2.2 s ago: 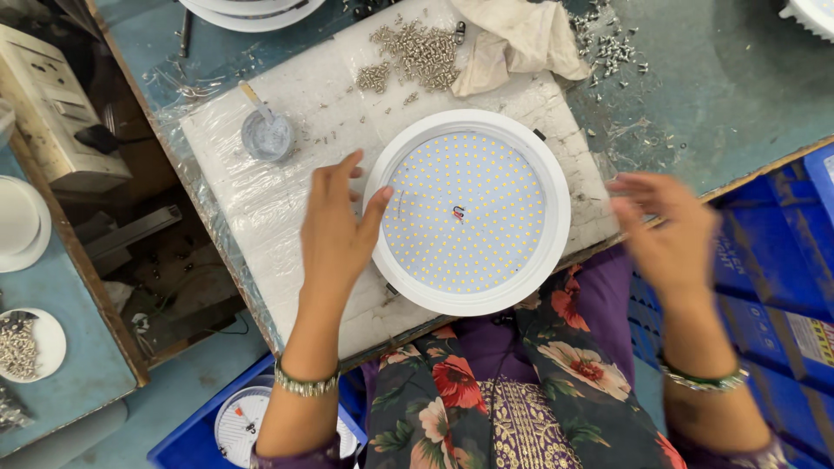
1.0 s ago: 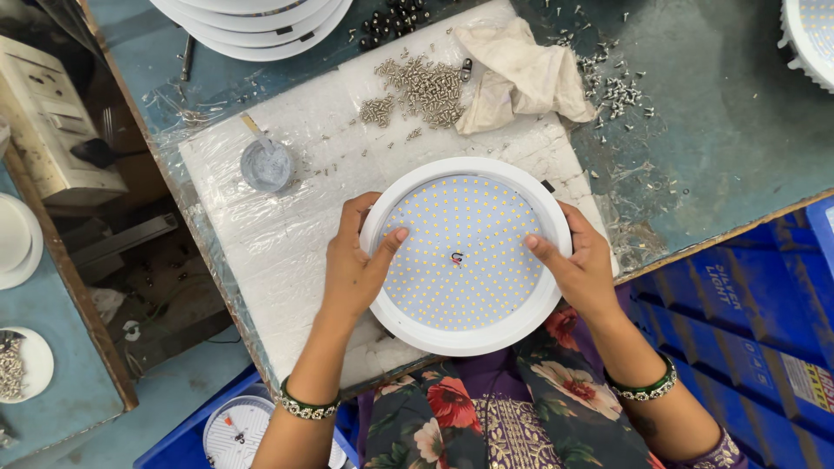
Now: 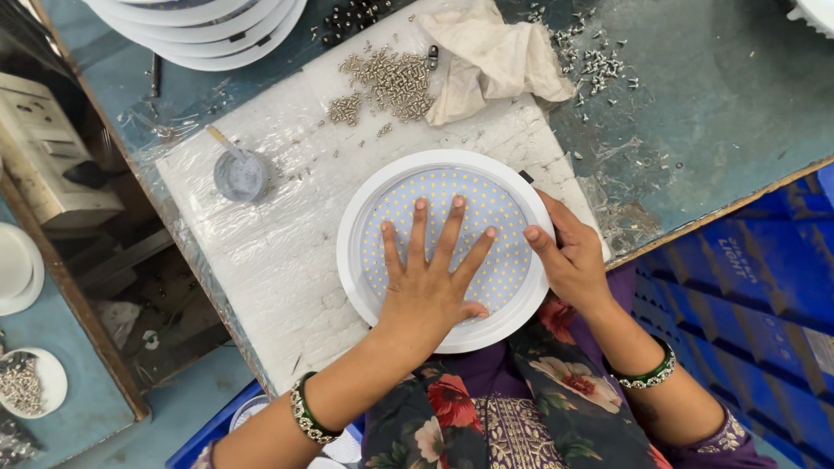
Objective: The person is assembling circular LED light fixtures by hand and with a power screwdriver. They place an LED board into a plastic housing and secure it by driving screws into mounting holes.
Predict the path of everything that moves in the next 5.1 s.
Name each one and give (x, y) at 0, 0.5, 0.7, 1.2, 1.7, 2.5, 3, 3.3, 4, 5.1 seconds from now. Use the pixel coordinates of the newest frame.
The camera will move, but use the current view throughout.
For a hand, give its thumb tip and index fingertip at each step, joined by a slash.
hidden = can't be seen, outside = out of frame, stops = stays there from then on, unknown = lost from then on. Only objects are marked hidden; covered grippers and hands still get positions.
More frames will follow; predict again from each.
left hand: (480, 321)/(493, 232) (464, 327)/(502, 244) (459, 327)/(503, 247) (500, 307)/(506, 234) (491, 313)/(509, 243) (484, 317)/(509, 250) (479, 319)/(510, 253) (500, 300)/(486, 222) (491, 310)/(491, 222) (370, 257)/(342, 221)
right hand: (526, 229)/(527, 192) (525, 231)/(530, 193) (528, 227)/(530, 191) (535, 221)/(530, 193) (530, 219)/(527, 190) (531, 222)/(529, 193) (532, 221)/(528, 192) (536, 218)/(530, 191) (530, 216)/(527, 189) (497, 294)/(515, 239)

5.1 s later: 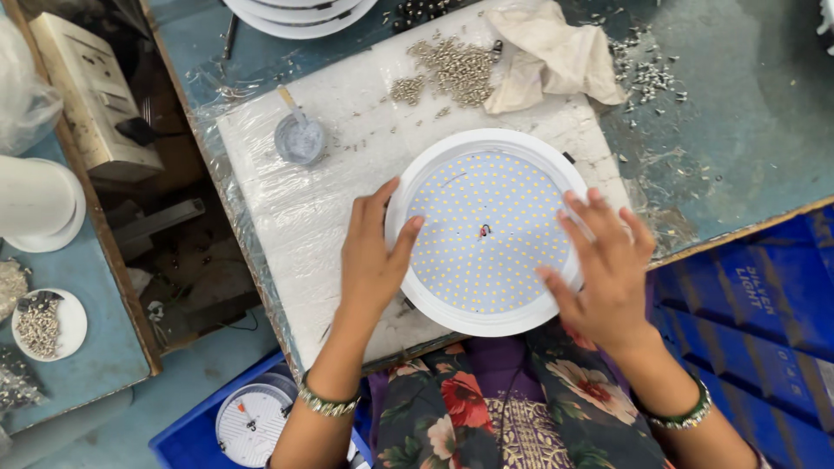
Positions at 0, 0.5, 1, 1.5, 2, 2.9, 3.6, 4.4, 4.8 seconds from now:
small silver screw: hidden hidden hidden hidden hidden hidden hidden (406, 133) (469, 189)
left hand: (418, 220)/(394, 184) (420, 204)/(405, 180) (422, 205)/(405, 182) (426, 204)/(407, 181) (423, 214)/(402, 181) (430, 237)/(401, 176) (431, 233)/(401, 175) (416, 134)/(407, 131) (464, 197)/(465, 184)
right hand: (538, 264)/(563, 211) (505, 274)/(527, 213) (505, 274)/(526, 211) (507, 276)/(526, 213) (510, 275)/(528, 212) (514, 326)/(524, 252) (515, 327)/(525, 251) (560, 219)/(582, 155) unknown

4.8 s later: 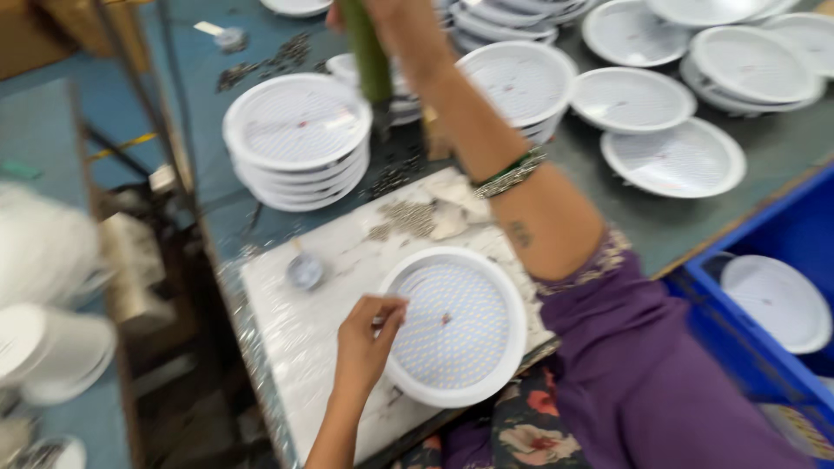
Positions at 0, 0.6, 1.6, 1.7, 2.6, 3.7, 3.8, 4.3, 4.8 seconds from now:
green electric screwdriver: (381, 132) (514, 193) (535, 248) (527, 255) (505, 290) (513, 272) (519, 266) (511, 259) (506, 249)
small silver screw: (404, 304) (436, 308) (449, 316) (449, 320) hidden hidden hidden (452, 327) (416, 320)
left hand: (401, 310)/(401, 300) (432, 315)/(432, 309) (447, 321)/(444, 314) (448, 323)/(443, 318) (443, 345)/(439, 316) (444, 351)/(437, 318) (447, 345)/(440, 319) (449, 332)/(445, 326) (412, 324)/(404, 302)

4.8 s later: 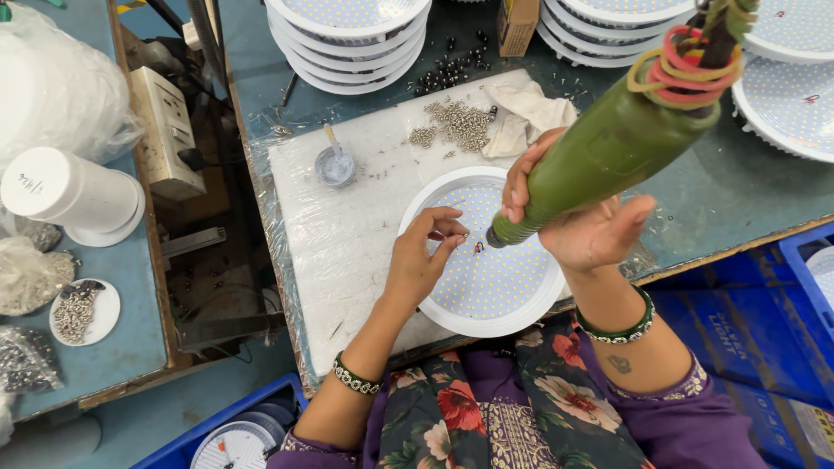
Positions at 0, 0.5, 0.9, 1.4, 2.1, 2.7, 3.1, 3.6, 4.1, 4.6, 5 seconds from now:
green electric screwdriver: (605, 156) (584, 151) (575, 155) (544, 169) (524, 166) (516, 161) (508, 167) (509, 164) (520, 155) (587, 111) (616, 123)
small silver screw: (467, 234) (464, 237) (469, 230) (475, 219) hidden hidden hidden hidden hidden hidden hidden
left hand: (461, 238)/(457, 213) (461, 239)/(453, 210) (467, 231)/(461, 202) (471, 226)/(469, 193) (469, 224)/(467, 194) (471, 232)/(467, 205) (481, 280)/(457, 229) (482, 279)/(456, 231) (483, 279)/(455, 231) (479, 267)/(461, 228) (480, 227)/(475, 221)
right hand: (657, 208)/(532, 165) (642, 190)/(518, 162) (624, 195)/(516, 160) (585, 199)/(506, 164) (558, 196)/(486, 169) (556, 183)/(479, 170) (548, 185)/(471, 175) (552, 181)/(472, 172) (563, 176)/(480, 168) (641, 139)/(522, 134) (674, 145)/(552, 144)

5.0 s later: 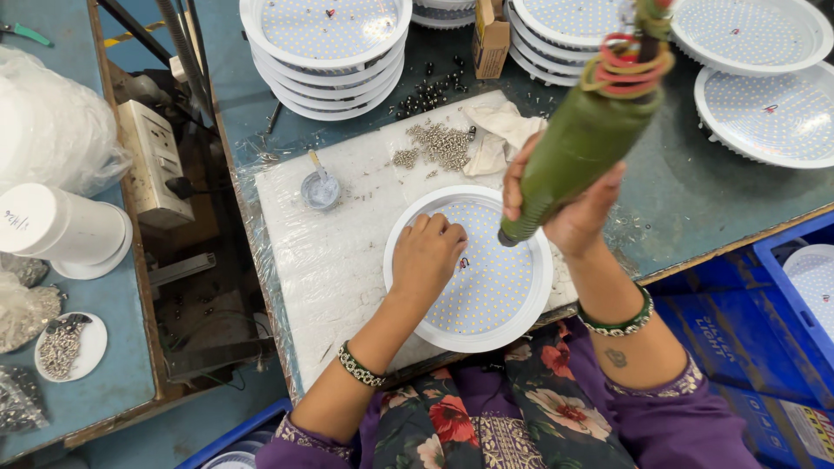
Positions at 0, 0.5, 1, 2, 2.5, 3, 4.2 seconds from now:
green electric screwdriver: (580, 150) (617, 131) (599, 126) (601, 133) (587, 141) (573, 134) (514, 136)
left hand: (465, 246)/(460, 241) (393, 220)/(389, 216) (396, 222)/(398, 207) (479, 306)/(452, 242) (458, 277)/(442, 232) (382, 224)/(377, 221) (460, 234)/(460, 227)
right hand: (631, 170)/(525, 169) (673, 158)/(561, 152) (655, 152)/(547, 156) (648, 160)/(542, 157) (639, 168)/(537, 164) (626, 161)/(526, 160) (522, 183)/(481, 159)

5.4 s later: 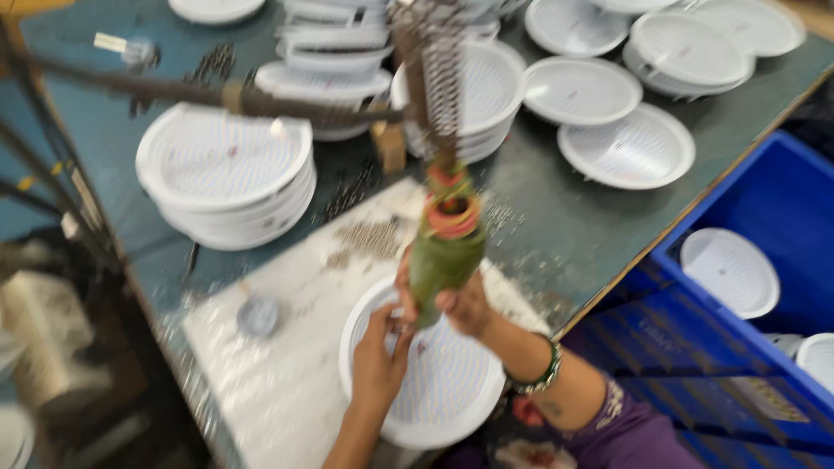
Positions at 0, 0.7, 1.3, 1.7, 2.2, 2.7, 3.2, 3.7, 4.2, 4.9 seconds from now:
green electric screwdriver: (443, 261) (455, 271) (434, 280) (432, 281) (431, 275) (477, 216) (513, 247) (512, 267) (524, 271) (525, 275)
small silver screw: hidden hidden hidden hidden hidden hidden (343, 283) (447, 350) stops
left hand: (411, 325)/(399, 300) (410, 325)/(401, 297) (412, 342)/(401, 306) (440, 390)/(403, 324) (439, 389)/(401, 324) (380, 328)/(363, 302) (349, 290)/(343, 287) (436, 347)/(440, 341) (443, 344)/(440, 330) (442, 345)/(436, 323)
right hand: (442, 301)/(406, 261) (447, 313)/(418, 274) (430, 321)/(400, 281) (431, 323)/(398, 289) (421, 317)/(394, 284) (443, 268)/(433, 235) (467, 295)/(467, 267) (468, 325)/(457, 284) (481, 326)/(468, 286) (486, 329)/(472, 284)

